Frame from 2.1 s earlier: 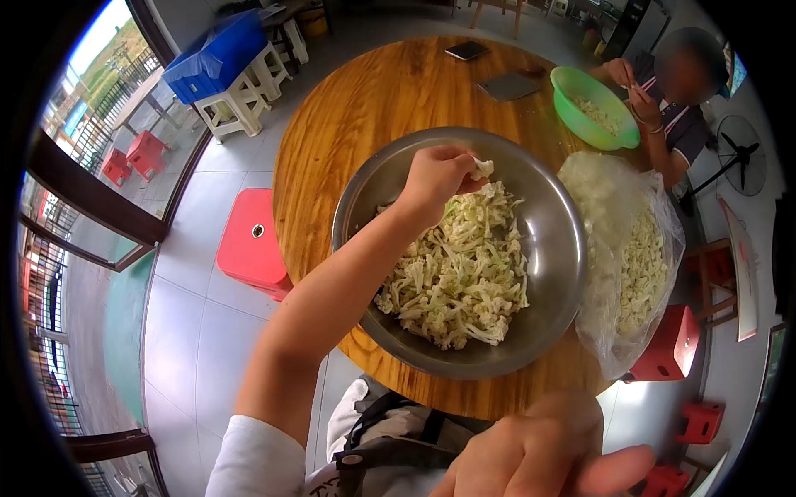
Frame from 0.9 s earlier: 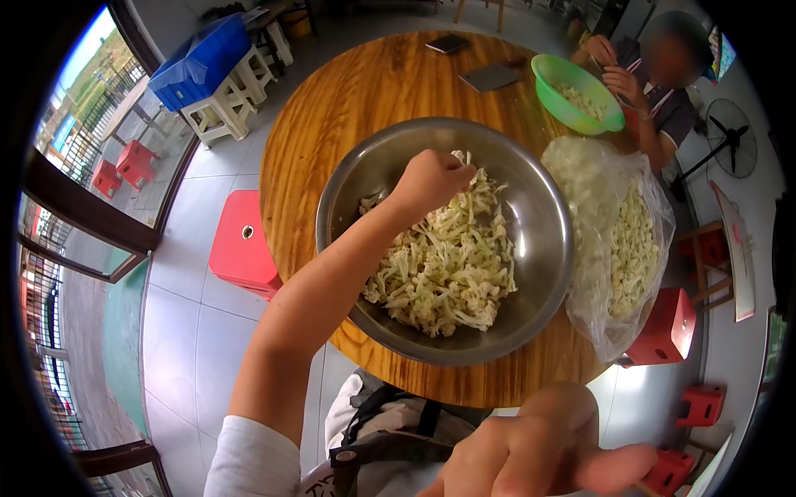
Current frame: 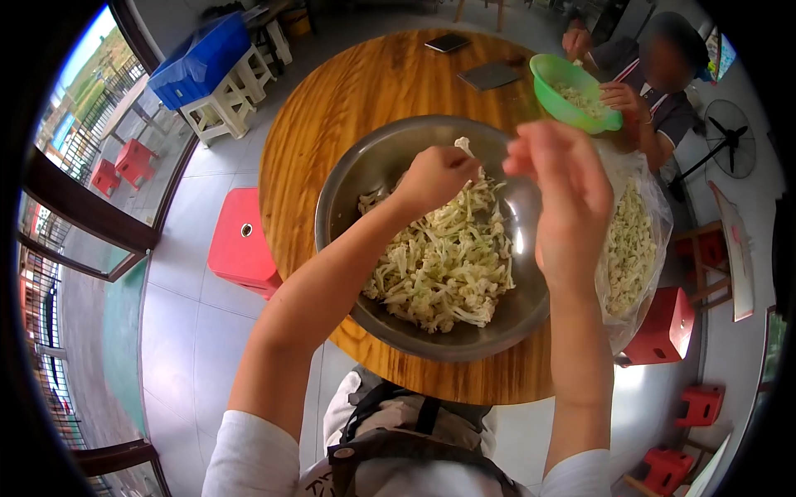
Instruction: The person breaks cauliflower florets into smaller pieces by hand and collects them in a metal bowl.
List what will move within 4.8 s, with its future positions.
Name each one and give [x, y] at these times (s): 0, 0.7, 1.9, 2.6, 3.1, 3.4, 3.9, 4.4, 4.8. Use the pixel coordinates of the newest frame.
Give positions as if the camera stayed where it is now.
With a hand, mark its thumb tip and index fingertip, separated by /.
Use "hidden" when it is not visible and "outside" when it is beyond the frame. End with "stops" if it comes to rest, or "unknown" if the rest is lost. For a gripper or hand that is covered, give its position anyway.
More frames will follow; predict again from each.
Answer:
small cauliflower floret: [464, 147] [469, 141] [483, 133] hidden hidden hidden hidden hidden hidden
left hand: [472, 165]/[468, 175] [468, 156]/[467, 160] [448, 135]/[445, 145] [418, 119]/[418, 119] [419, 118]/[417, 120] [449, 138]/[447, 134] [458, 152]/[453, 154] [455, 138]/[458, 143] [457, 142]/[458, 146]
right hand: [552, 130]/[524, 130] [473, 131]/[467, 134] [490, 129]/[487, 123] [414, 239]/[407, 234] [414, 239]/[408, 225] [477, 144]/[472, 135] [470, 142]/[465, 133] [479, 133]/[475, 124] [475, 137]/[475, 129]

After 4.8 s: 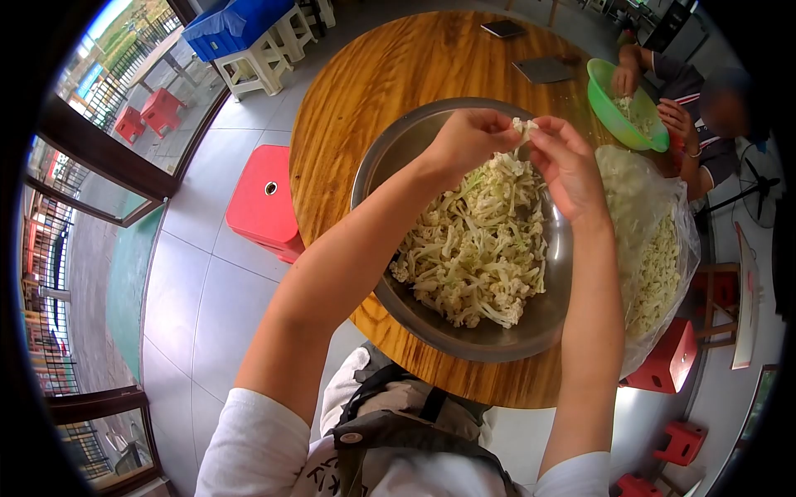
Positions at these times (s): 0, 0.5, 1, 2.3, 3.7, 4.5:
small cauliflower floret: [524, 128] [547, 131] hidden hidden hidden hidden
left hand: [517, 133]/[516, 137] [517, 131]/[506, 139] [470, 96]/[468, 96] [513, 133]/[511, 134] [513, 142]/[508, 140] [510, 144]/[500, 146]
right hand: [538, 132]/[538, 124] [552, 129]/[554, 121] [466, 215]/[461, 210] [534, 128]/[529, 119] [528, 135]/[525, 131] [522, 140]/[518, 135]

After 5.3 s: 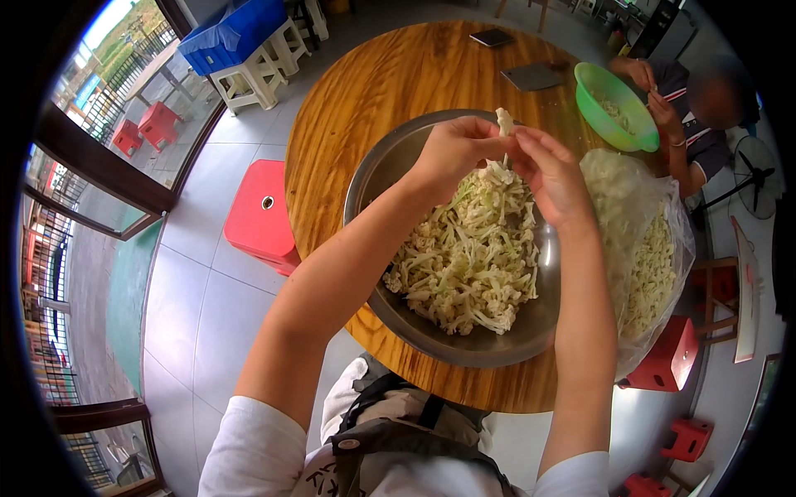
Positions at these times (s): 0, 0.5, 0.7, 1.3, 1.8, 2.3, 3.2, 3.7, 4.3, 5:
small cauliflower floret: [505, 123] [506, 138] [522, 142] hidden hidden hidden hidden hidden hidden hidden
round-headed cauliflower floret: hidden hidden hidden hidden hidden [500, 147] [504, 116] [516, 127] [513, 130] [510, 132]
left hand: [505, 142]/[503, 142] [510, 160]/[491, 156] [486, 120]/[481, 122] [447, 100]/[446, 101] [453, 102]/[449, 102] [465, 107]/[471, 115] [505, 131]/[505, 128] [510, 142]/[510, 140] [505, 140]/[507, 141] [501, 142]/[498, 142]
right hand: [528, 131]/[513, 129] [514, 132]/[504, 129] [531, 133]/[526, 130] [468, 223]/[463, 211] [473, 236]/[470, 229] [526, 141]/[517, 130] [528, 132]/[520, 127] [529, 133]/[524, 117] [526, 135]/[519, 121] [516, 141]/[512, 139]

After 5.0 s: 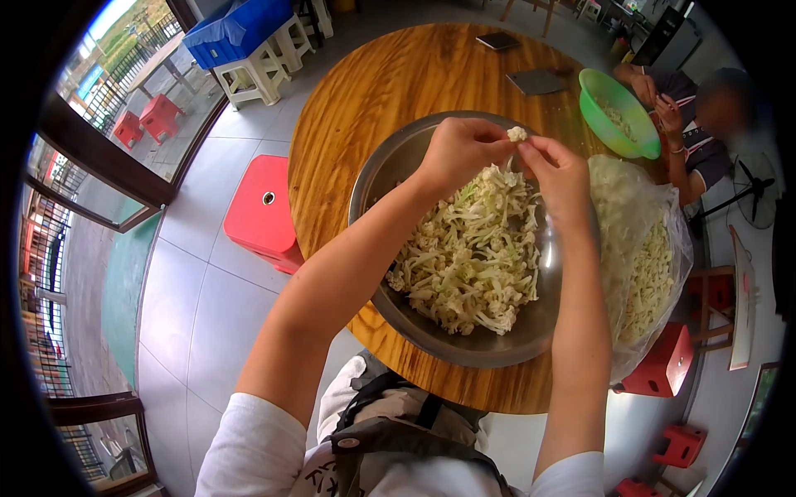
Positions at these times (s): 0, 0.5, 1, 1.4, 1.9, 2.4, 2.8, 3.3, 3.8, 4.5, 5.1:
left hand: [508, 145]/[504, 145] [510, 158]/[503, 156] [514, 143]/[511, 146] [515, 152]/[508, 150] [509, 149]/[505, 154] [511, 142]/[511, 145] [513, 148]/[509, 150] [508, 126]/[513, 133] [514, 154]/[496, 165] [459, 104]/[455, 99] [461, 110]/[459, 104]
right hand: [522, 144]/[518, 142] [523, 155]/[516, 152] [529, 145]/[519, 146] [526, 150]/[521, 150] [519, 148]/[514, 149] [525, 140]/[518, 140] [521, 145]/[513, 145] [542, 135]/[537, 134] [532, 147]/[532, 156] [436, 226]/[435, 224] [477, 322]/[471, 305]

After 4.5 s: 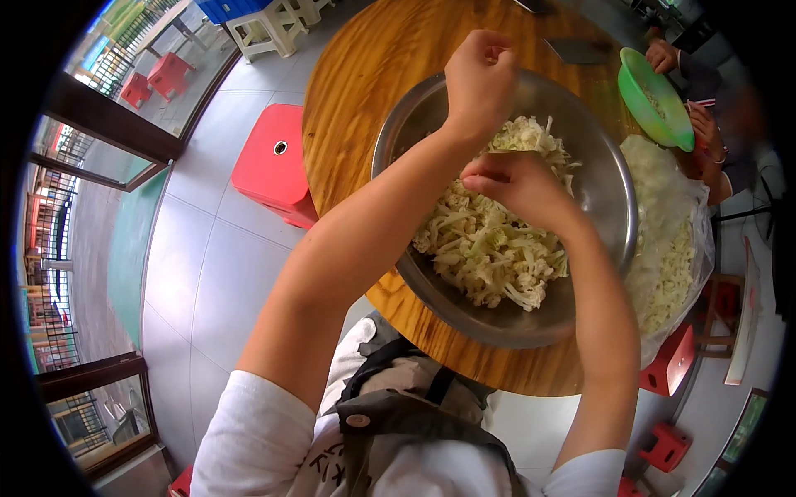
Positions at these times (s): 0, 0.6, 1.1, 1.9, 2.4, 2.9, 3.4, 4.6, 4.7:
long-stemmed cauliflower floret: hidden hidden hidden hidden hidden hidden [519, 283] [549, 311] [549, 311]
right hand: [472, 183]/[471, 181] [509, 296]/[504, 277] [567, 263]/[564, 247] [587, 263]/[581, 248] [541, 275]/[536, 253] [530, 265]/[529, 249] [538, 297]/[529, 280] [605, 246]/[594, 233] [613, 258]/[602, 246]

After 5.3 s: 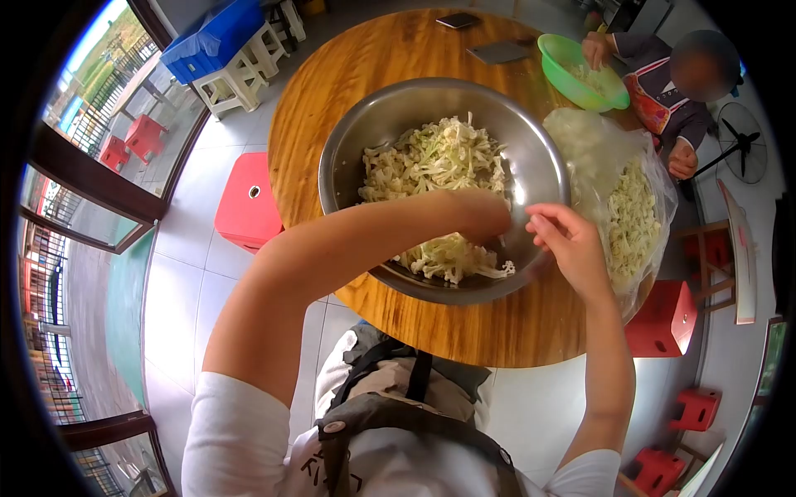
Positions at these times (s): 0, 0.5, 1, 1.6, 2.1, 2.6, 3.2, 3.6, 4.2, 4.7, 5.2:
thin-stemmed cauliflower floret: hidden hidden [482, 104] [474, 89] [464, 83] [468, 86] [453, 76] [456, 77] [452, 78] [451, 80] [462, 91]
left hand: [482, 242]/[484, 234] [486, 181]/[492, 182] [482, 112]/[483, 97] [467, 95]/[470, 106] [461, 92]/[457, 95] [465, 99]/[460, 100] [447, 81]/[452, 83] [449, 83]/[453, 84] [445, 83]/[451, 86] [448, 83]/[449, 88] [461, 100]/[456, 102]
right hand: [539, 217]/[529, 212] [523, 216]/[513, 212] [491, 103]/[485, 99] [487, 80]/[479, 79] [492, 76]/[480, 80] [481, 83]/[474, 78] [471, 86]/[465, 90] [456, 94]/[458, 99] [456, 91]/[459, 95] [458, 93]/[454, 99] [468, 90]/[465, 78]

